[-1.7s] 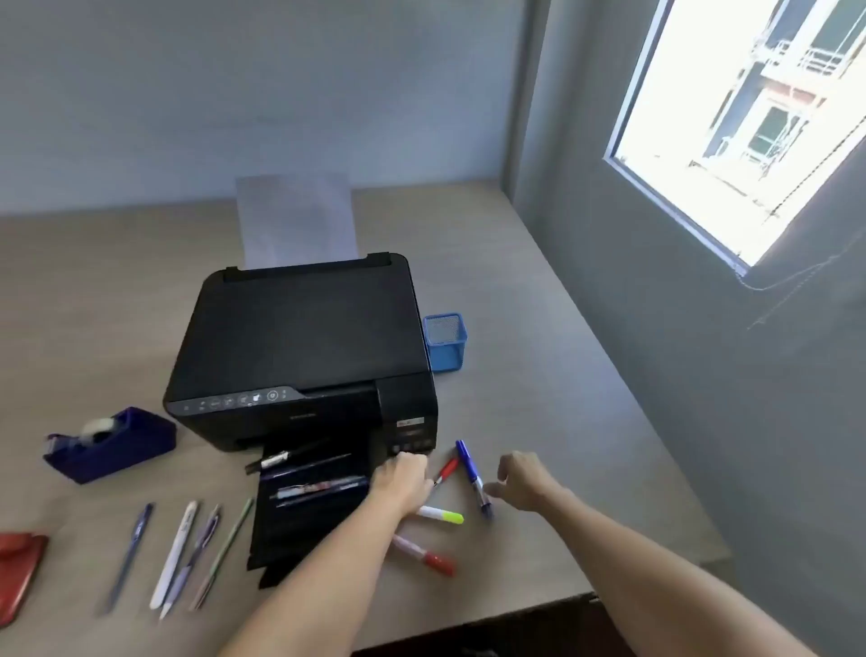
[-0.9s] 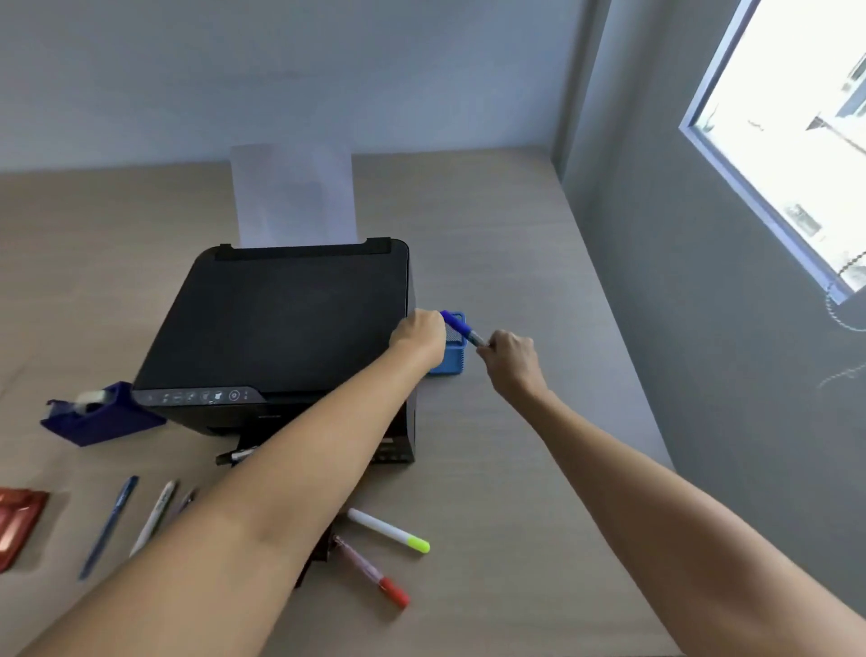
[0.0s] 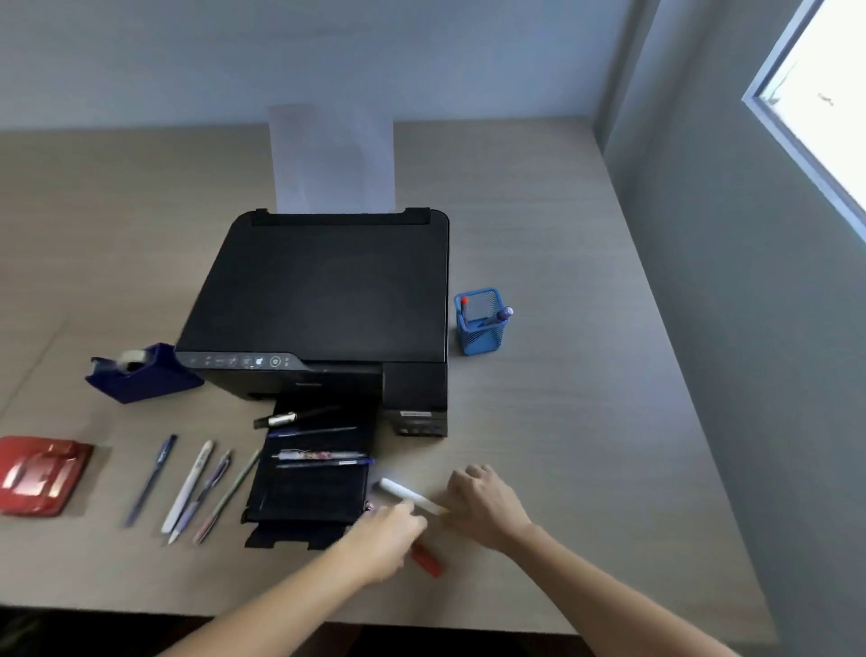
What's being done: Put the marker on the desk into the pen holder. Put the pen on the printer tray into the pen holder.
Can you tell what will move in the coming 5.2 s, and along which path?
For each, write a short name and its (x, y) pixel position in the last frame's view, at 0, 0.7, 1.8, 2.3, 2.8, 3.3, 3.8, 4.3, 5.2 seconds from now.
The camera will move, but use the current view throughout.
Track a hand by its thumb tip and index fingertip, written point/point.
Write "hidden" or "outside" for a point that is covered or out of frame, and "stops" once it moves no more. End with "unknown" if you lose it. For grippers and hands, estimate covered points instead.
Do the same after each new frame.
white highlighter with yellow cap: (415, 499) (525, 296) (489, 314) (489, 314) (489, 314) (489, 314) (489, 314) hidden hidden
marker with orange-red cap: (413, 546) (475, 285) (474, 295) stops
black marker: (291, 417) (291, 417) (285, 419) (276, 420) (154, 432) (445, 288) (469, 306) hidden hidden
thin blue pen: (311, 432) (311, 432) (311, 432) (308, 432) (288, 420) (516, 292) hidden hidden hidden
white and red patterned pen: (318, 455) (318, 455) (318, 455) (318, 455) (318, 455) (318, 455) (318, 455) (318, 455) (414, 329)
clear blue ballpoint pen: (325, 463) (325, 463) (325, 463) (325, 463) (325, 463) (325, 463) (325, 463) (344, 459) (324, 314)
left hand: (393, 546)/(404, 538) (473, 280)/(472, 276) (239, 441)/(250, 427) (248, 434)/(254, 428) (109, 456)/(118, 441) (428, 275)/(428, 265) (450, 298)/(461, 296) (296, 458)/(299, 458) (253, 325)/(256, 318)
right hand: (441, 516)/(456, 493) (557, 298)/(554, 298) (334, 424)/(330, 426) (367, 437)/(359, 437) (354, 427)/(349, 430) (574, 300)/(570, 307) (527, 282)/(526, 285) (379, 439)/(384, 443) (470, 358)/(474, 372)

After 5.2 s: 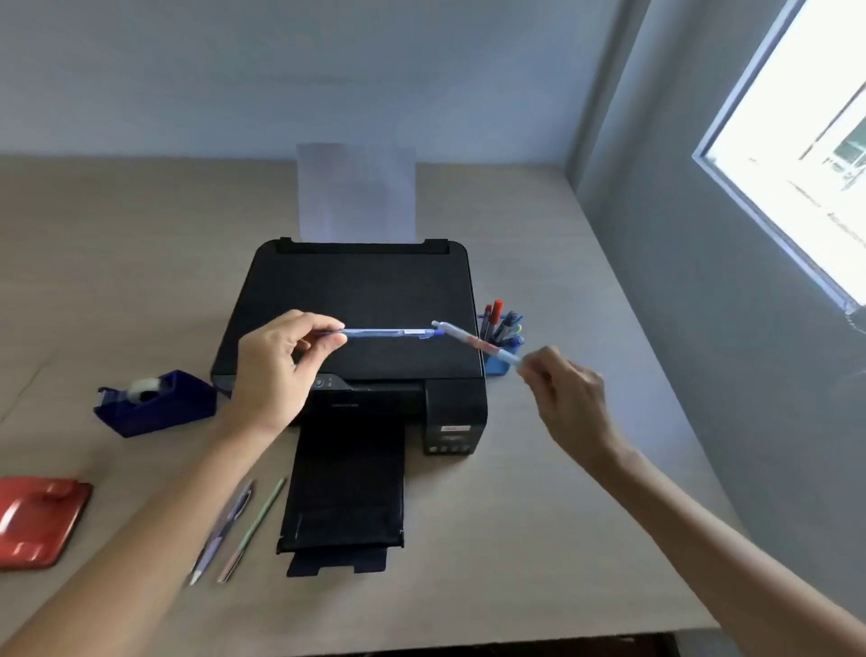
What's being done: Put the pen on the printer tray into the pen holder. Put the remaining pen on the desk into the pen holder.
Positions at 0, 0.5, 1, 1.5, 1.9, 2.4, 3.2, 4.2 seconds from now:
white and red patterned pen: (478, 343) (516, 333) hidden hidden hidden hidden hidden hidden
blue capped pen: (173, 511) (173, 511) (171, 510) (168, 508) (204, 481) (206, 486) (138, 518) (507, 286)
white pen: (219, 507) (219, 507) (219, 507) (219, 507) (219, 507) (197, 502) (130, 550) (504, 298)
purple and silver pen: (222, 532) (222, 532) (222, 532) (222, 532) (222, 532) (230, 528) (251, 530) (524, 326)
green pencil with pink end: (253, 530) (253, 530) (253, 530) (253, 530) (251, 549) (240, 522) (254, 520) (534, 317)
left hand: (342, 337)/(342, 332) (485, 307)/(492, 312) (392, 312)/(393, 295) (169, 496)/(163, 489) (190, 499)/(191, 498) (183, 517)/(191, 512) (147, 530)/(147, 524) (517, 292)/(514, 293)
right hand: (532, 367)/(536, 380) (546, 323)/(539, 326) (502, 270)/(490, 268) (251, 445)/(248, 454) (261, 494)/(265, 489) (243, 482)/(257, 478) (229, 504)/(236, 507) (530, 319)/(527, 324)

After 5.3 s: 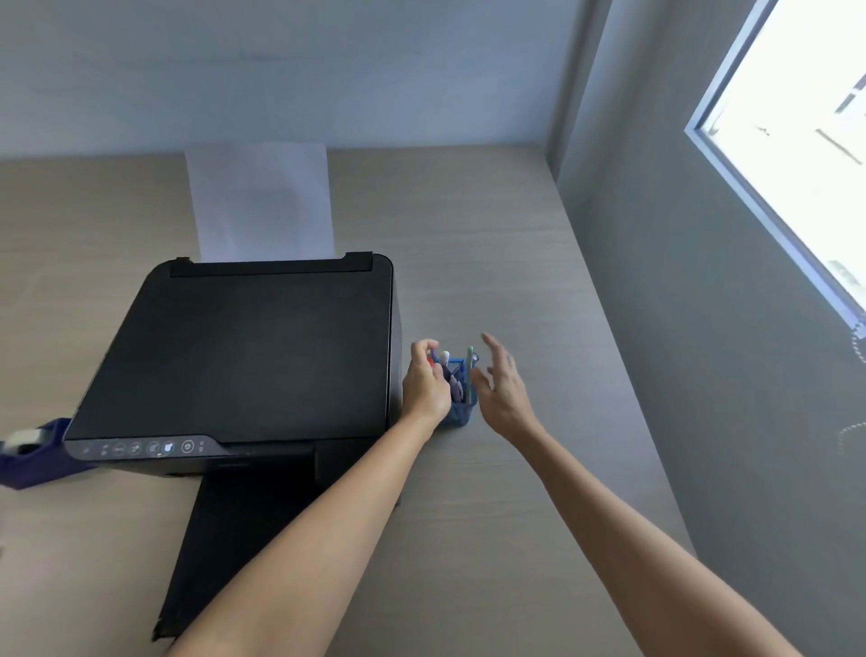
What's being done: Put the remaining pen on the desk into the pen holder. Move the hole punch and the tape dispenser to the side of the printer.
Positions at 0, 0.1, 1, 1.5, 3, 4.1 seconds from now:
blue mesh pen holder: (457, 400) (457, 403) (451, 349) stops
red hole punch: outside outside outside outside outside (485, 483)
blue tape dispenser: (37, 455) (37, 455) (37, 455) (37, 455) outside (551, 422)
left hand: (430, 364)/(435, 346) (439, 358)/(437, 334) (424, 323)/(458, 329) (368, 266)/(389, 272) outside (465, 490)/(469, 494)
right hand: (478, 374)/(480, 343) (474, 373)/(462, 355) (478, 345)/(461, 352) (445, 261)/(435, 255) outside (557, 442)/(588, 434)

